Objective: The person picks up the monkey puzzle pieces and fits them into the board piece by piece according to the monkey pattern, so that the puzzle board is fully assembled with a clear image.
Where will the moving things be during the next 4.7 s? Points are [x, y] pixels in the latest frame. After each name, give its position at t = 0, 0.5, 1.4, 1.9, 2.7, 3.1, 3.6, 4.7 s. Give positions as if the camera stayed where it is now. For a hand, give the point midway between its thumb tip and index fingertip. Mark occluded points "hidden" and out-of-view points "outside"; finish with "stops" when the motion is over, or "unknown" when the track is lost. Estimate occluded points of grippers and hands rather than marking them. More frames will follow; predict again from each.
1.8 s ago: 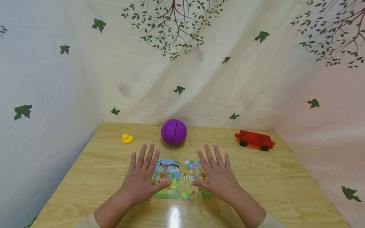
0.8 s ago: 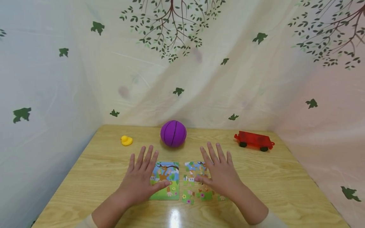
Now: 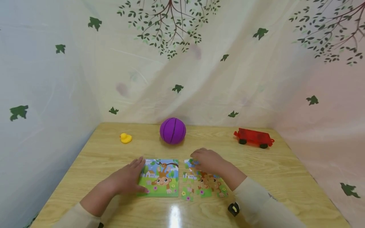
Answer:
sky and leaf corner puzzle piece: [189, 163] [189, 162] [161, 163] [150, 164] stops
right hand: [193, 163] [191, 165] [164, 166] [155, 167] [151, 169] [152, 168] [168, 158] [204, 165]

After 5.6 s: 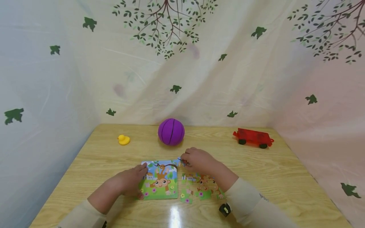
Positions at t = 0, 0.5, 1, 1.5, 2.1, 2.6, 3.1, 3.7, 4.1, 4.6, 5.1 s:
monkey tail and branch puzzle piece: [180, 162] [161, 166] [157, 167] [157, 166] [157, 166] [158, 165] stops
branch end corner puzzle piece: [214, 165] [214, 165] [214, 165] [214, 165] [214, 165] [214, 165] [214, 164] [214, 164] [214, 164] [202, 160] [175, 164]
right hand: [185, 164] [166, 169] [162, 170] [161, 169] [161, 169] [161, 170] [188, 159] [211, 165] [212, 166] [200, 161] [175, 165]

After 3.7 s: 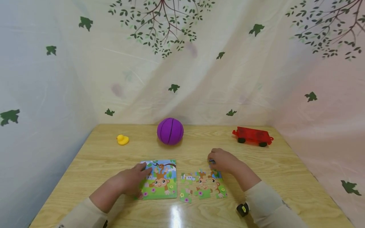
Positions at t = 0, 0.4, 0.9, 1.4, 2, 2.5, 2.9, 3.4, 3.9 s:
branch end corner puzzle piece: [213, 163] [213, 163] [201, 159] [174, 163] [167, 166] hidden hidden hidden [170, 165]
right hand: [210, 164] [211, 165] [198, 160] [174, 164] [167, 168] [165, 169] [165, 170] [165, 170] [181, 169]

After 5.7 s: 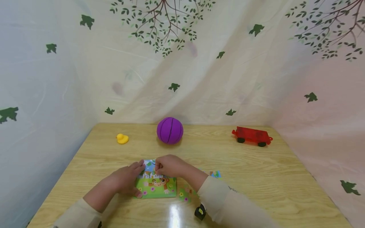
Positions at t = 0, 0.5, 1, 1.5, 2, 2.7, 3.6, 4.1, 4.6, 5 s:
house and fence puzzle piece: [156, 176] [146, 176] stops
monkey face puzzle piece: [200, 177] [200, 177] [200, 177] [200, 177] [200, 177] [200, 177] [201, 177] [196, 175] [180, 171] [166, 173]
right hand: [158, 173] [150, 173] [149, 173] [150, 173] [153, 170] [183, 164] [202, 177] [197, 172] [182, 168] [170, 171]

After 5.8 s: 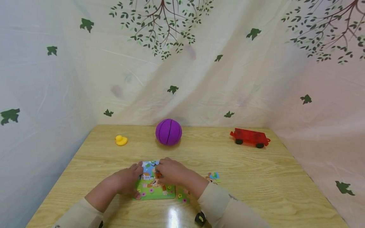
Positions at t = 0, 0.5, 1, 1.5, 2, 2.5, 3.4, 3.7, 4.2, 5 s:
monkey ear and tree puzzle piece: [213, 177] [213, 177] [213, 177] [213, 177] [213, 177] [213, 177] [213, 177] [213, 177] [212, 177] [197, 169]
right hand: [159, 178] [159, 180] [158, 180] [158, 179] [158, 179] [158, 179] [202, 167] [212, 176] [214, 178] [203, 168]

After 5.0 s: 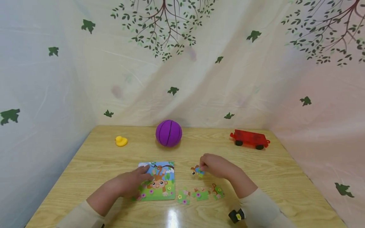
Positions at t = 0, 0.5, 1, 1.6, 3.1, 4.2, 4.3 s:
monkey ear and tree puzzle piece: [197, 170] [176, 174] [166, 178] stops
right hand: [203, 168] [179, 171] [168, 175] [165, 181] [169, 184] [184, 199] [184, 199]

